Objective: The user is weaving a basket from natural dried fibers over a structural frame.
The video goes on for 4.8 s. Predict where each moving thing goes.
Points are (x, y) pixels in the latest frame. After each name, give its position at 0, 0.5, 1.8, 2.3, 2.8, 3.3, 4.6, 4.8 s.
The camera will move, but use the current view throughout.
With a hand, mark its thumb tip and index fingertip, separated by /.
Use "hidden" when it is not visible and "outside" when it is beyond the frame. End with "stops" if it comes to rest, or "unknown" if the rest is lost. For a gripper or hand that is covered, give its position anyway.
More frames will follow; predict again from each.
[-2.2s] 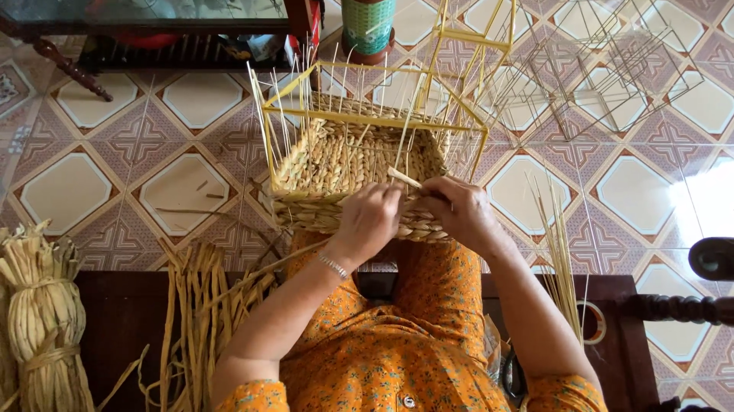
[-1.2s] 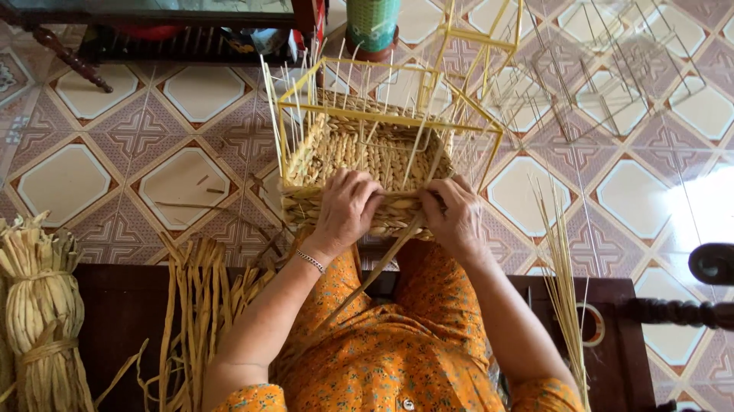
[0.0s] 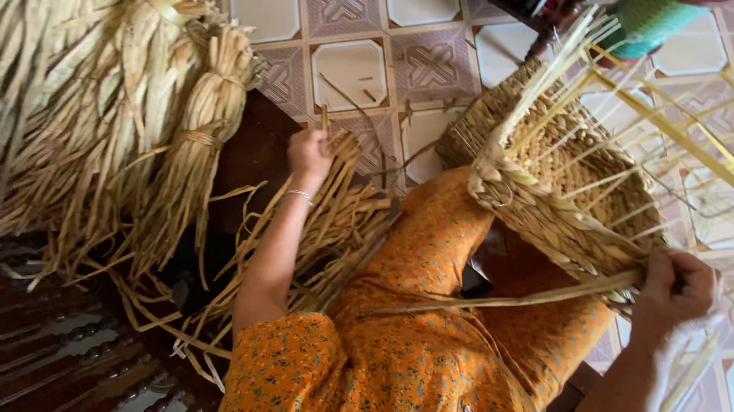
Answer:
woven basket with yellow frame: (579, 195) (586, 189) (620, 204) (620, 197) (619, 204) (601, 204) (612, 201) (628, 206)
dried fiber strand: (516, 300) (517, 299) (521, 316) (526, 309) (472, 293) (490, 290) (440, 189) (457, 199)
dried fiber strand: (325, 124) (293, 133) (502, 198) (518, 189) (507, 207) (520, 202) (539, 269) (561, 274)
left hand: (323, 144)/(327, 138) (285, 152)/(285, 143) (635, 268)/(649, 256) (622, 249)/(625, 249) (589, 289)/(615, 277) (608, 241)/(610, 228) (540, 233)/(539, 221) (563, 286)/(576, 257)
right hand: (659, 260)/(664, 264) (662, 273)/(664, 272) (645, 289)/(656, 288) (652, 276)/(663, 278) (628, 268)/(645, 258) (640, 273)/(643, 262) (625, 244)/(638, 243) (619, 246)/(616, 238)

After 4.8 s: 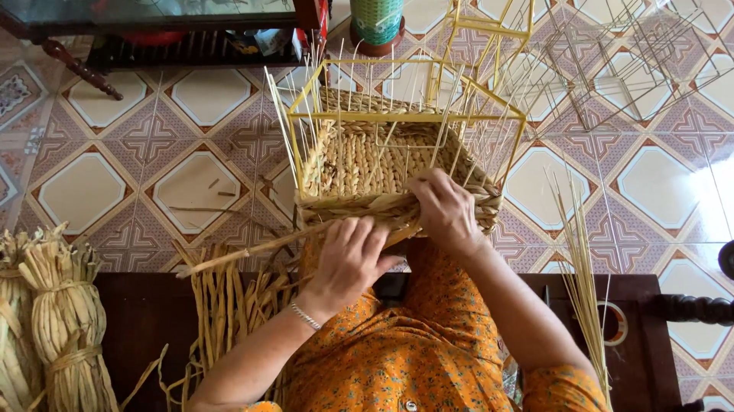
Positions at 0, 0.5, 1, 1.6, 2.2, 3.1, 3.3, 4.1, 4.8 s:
woven basket with yellow frame: (392, 158) (396, 163) (395, 164) (397, 164) (405, 165) (415, 157) (416, 157) (414, 161) (422, 164)
dried fiber strand: (270, 245) (284, 234) (331, 135) (447, 166) (463, 161) (388, 237) (389, 233) (350, 170) (368, 204)
dried fiber strand: (399, 235) hidden hidden hidden hidden (283, 218) (313, 230) (347, 233) (377, 235)
left hand: (396, 247)/(382, 222) (373, 200)/(373, 191) (395, 187)/(400, 184) (385, 204)/(388, 186) (378, 202)/(377, 196) (364, 267)/(351, 245) (358, 255)/(358, 250) (408, 182)/(403, 181) (347, 204)/(353, 205)
right hand: (419, 185)/(412, 182) (410, 204)/(416, 197) (419, 180)/(424, 170) (415, 192)/(411, 180) (409, 185)/(417, 175) (419, 179)/(424, 170) (423, 188)/(414, 178) (423, 194)/(422, 186) (413, 195)/(415, 194)

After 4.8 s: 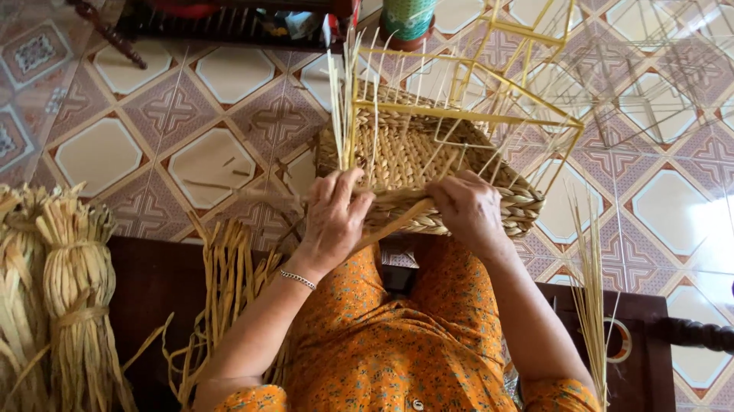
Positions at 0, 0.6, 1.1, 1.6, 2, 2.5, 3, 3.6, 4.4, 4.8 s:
woven basket with yellow frame: (442, 158) (421, 160) (415, 151) (420, 149) (426, 164) (439, 154) stops
dried fiber strand: (384, 195) (355, 195) (346, 196) (351, 195) (352, 205) hidden hidden hidden hidden hidden
dried fiber strand: hidden hidden (213, 224) (188, 240) (164, 217) (316, 205) (320, 213) (278, 228) (300, 236) (329, 243)
left hand: (363, 193)/(369, 195) (210, 221)/(209, 223) (217, 240)/(213, 242) (186, 251)/(186, 249) (163, 229)/(161, 228) (425, 196)/(427, 186) (428, 200)/(427, 193) (372, 198)/(379, 185) (411, 187)/(406, 191) (389, 201)/(393, 185)
right hand: (430, 189)/(431, 188) (457, 183)/(460, 183) (456, 182)/(456, 181) (455, 179)/(458, 179) (453, 190)/(452, 188) (449, 204)/(450, 201) (443, 189)/(448, 189) (429, 199)/(419, 184) (434, 189)/(432, 180) (421, 194)/(416, 188)

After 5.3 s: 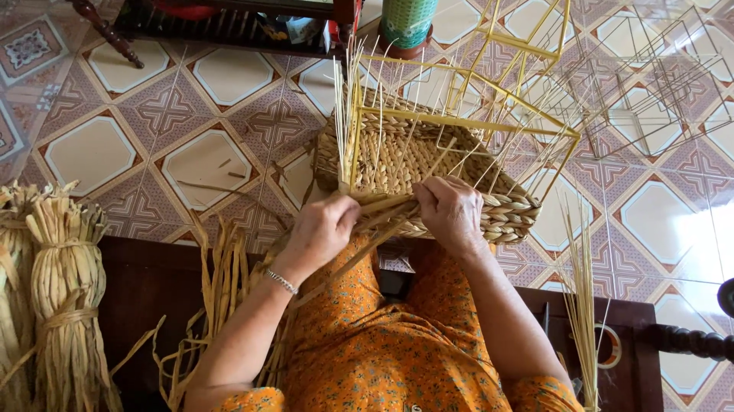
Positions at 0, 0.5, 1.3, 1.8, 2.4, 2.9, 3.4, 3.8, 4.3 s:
woven basket with yellow frame: (442, 160) (442, 161) (441, 164) (447, 167) (452, 165) (458, 160) (449, 159) (449, 164) (454, 168)
dried fiber strand: (361, 252) (284, 243) (320, 221) hidden hidden hidden hidden hidden hidden
left hand: (358, 214)/(357, 217) (355, 227)/(356, 216) (405, 173)/(398, 172) (403, 222)/(397, 198) (358, 210)/(368, 197) (388, 230)/(373, 221) (348, 188)/(357, 187) (386, 176)/(393, 164) (398, 215)/(396, 195)
right hand: (416, 186)/(429, 198) (414, 188)/(404, 181) (414, 196)/(410, 187) (414, 193)/(405, 189) (415, 186)/(419, 190) (413, 182)/(433, 160) (389, 201)/(386, 191) (406, 194)/(404, 189) (406, 194)/(398, 187)

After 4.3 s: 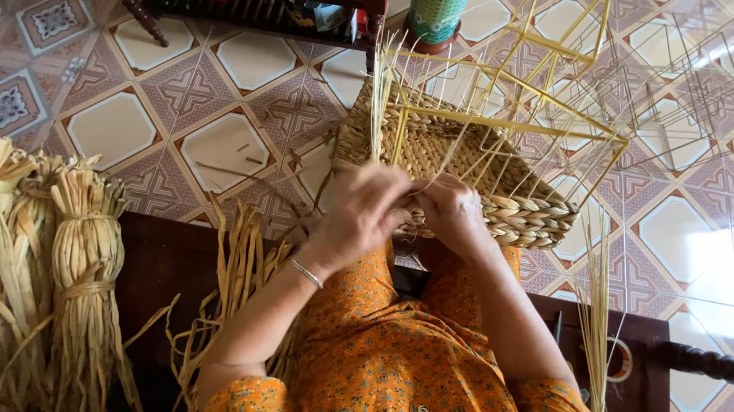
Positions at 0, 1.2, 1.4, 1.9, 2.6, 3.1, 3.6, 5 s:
woven basket with yellow frame: (476, 166) (449, 159) (450, 152) (448, 165) (475, 177) (478, 173) (474, 176) (475, 179)
dried fiber strand: hidden hidden hidden (248, 184) (327, 213) (323, 218) (300, 234) (376, 233)
left hand: (416, 211)/(416, 190) (227, 203)/(226, 198) (242, 204)/(233, 195) (244, 196)/(244, 187) (412, 208)/(409, 202) (413, 227)/(403, 208) (369, 224)/(378, 210) (384, 205)/(382, 192)
right hand: (423, 190)/(415, 182) (428, 185)/(432, 183) (433, 187)/(436, 184) (430, 195)/(433, 187) (424, 221)/(429, 218) (422, 191)/(431, 187) (414, 204)/(407, 189) (392, 199)/(401, 193)

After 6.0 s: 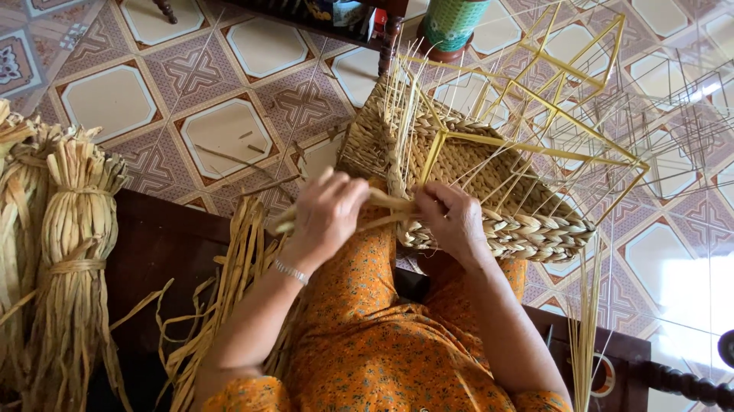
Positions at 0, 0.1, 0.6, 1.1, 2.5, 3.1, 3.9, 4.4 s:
woven basket with yellow frame: (493, 185) (494, 184) (524, 163) (467, 145) (431, 164) (423, 164) (413, 159) (409, 159)
dried fiber strand: (373, 200) (385, 184) (417, 138) (489, 161) (480, 192) (514, 168) (482, 160) (487, 91)
left hand: (369, 189)/(363, 193) (374, 170)/(372, 174) (351, 179)/(350, 175) (319, 115)/(329, 138) (461, 207)/(455, 181) (515, 227)/(516, 225) (470, 143)/(473, 131) (504, 199)/(512, 189)
right hand: (420, 195)/(416, 191) (411, 204)/(413, 197) (473, 161)/(471, 158) (635, 165)/(631, 150) (535, 196)/(534, 189) (538, 194)/(535, 189) (530, 195)/(528, 190) (532, 195)/(528, 193)

